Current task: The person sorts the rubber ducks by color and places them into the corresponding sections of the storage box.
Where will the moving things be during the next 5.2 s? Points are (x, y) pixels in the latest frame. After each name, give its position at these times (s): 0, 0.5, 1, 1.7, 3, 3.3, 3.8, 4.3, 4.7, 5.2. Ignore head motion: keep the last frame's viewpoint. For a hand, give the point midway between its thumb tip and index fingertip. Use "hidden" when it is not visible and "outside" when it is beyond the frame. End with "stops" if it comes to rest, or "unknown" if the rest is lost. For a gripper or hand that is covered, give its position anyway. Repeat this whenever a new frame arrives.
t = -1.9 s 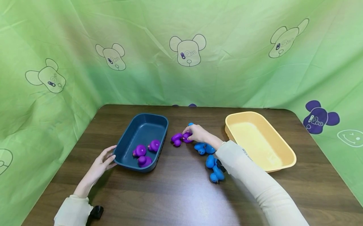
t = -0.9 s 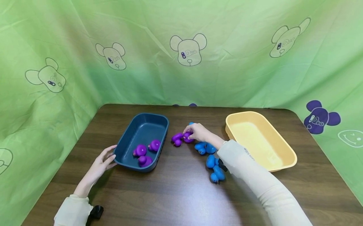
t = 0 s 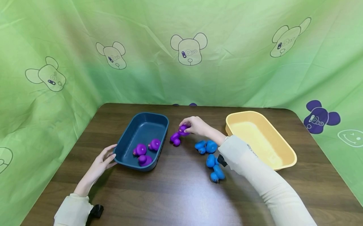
purple rubber duck: (184, 130) (177, 127) (168, 125) (161, 127) (158, 130) (157, 133) (148, 140) stops
right hand: (191, 128) (186, 125) (177, 124) (169, 126) (166, 129) (167, 128) (176, 125) (182, 126) (186, 127) (188, 131)

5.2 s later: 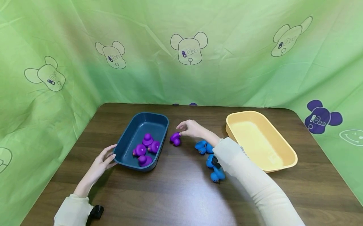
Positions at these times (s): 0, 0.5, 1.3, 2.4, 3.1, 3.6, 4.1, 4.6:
purple rubber duck: (176, 139) (176, 139) (176, 139) (177, 140) (177, 138) (178, 135) (178, 132) (177, 127)

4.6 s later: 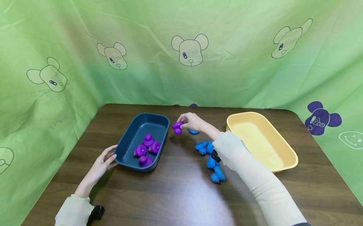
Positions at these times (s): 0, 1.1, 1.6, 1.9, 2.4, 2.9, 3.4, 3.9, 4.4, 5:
purple rubber duck: (178, 127) (169, 125) (164, 127) (162, 128) (160, 130) stops
right hand: (189, 125) (179, 122) (173, 124) (171, 126) (170, 127) (169, 127) (174, 126) (181, 127) (196, 126) (228, 124)

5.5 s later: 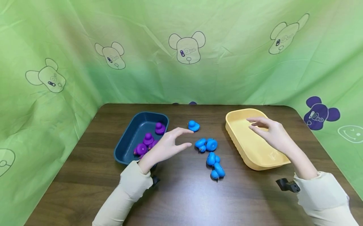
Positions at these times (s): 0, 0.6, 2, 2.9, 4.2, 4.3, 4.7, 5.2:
blue rubber duck: (218, 172) (218, 172) (218, 172) (219, 176) (222, 174) (222, 173) (226, 166) (231, 157)
left hand: (202, 138) (224, 158) (231, 171) (232, 175) (234, 174) (235, 173) (239, 167) (244, 157)
right hand: (258, 123) (288, 128) (297, 139) stops

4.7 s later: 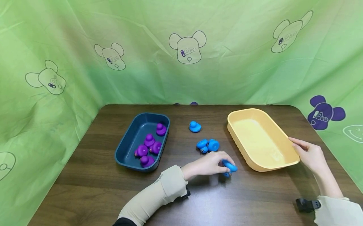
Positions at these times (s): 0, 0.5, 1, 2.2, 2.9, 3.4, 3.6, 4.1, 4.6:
blue rubber duck: (229, 168) (233, 159) (238, 154) (258, 153) (261, 151) (262, 160) stops
left hand: (242, 168) (246, 159) (251, 153) (271, 153) (274, 151) (274, 151) (271, 151) (256, 153) (241, 154)

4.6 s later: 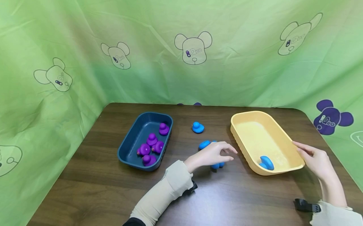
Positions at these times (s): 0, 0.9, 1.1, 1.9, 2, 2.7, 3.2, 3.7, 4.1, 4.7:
blue rubber duck: (217, 164) (217, 164) (217, 164) (218, 162) (218, 162) (218, 162) (218, 162) (218, 162) (219, 162) (223, 159)
left hand: (244, 156) (231, 159) (230, 160) (229, 161) (229, 162) (229, 163) (229, 163) (229, 163) (231, 163) (234, 160)

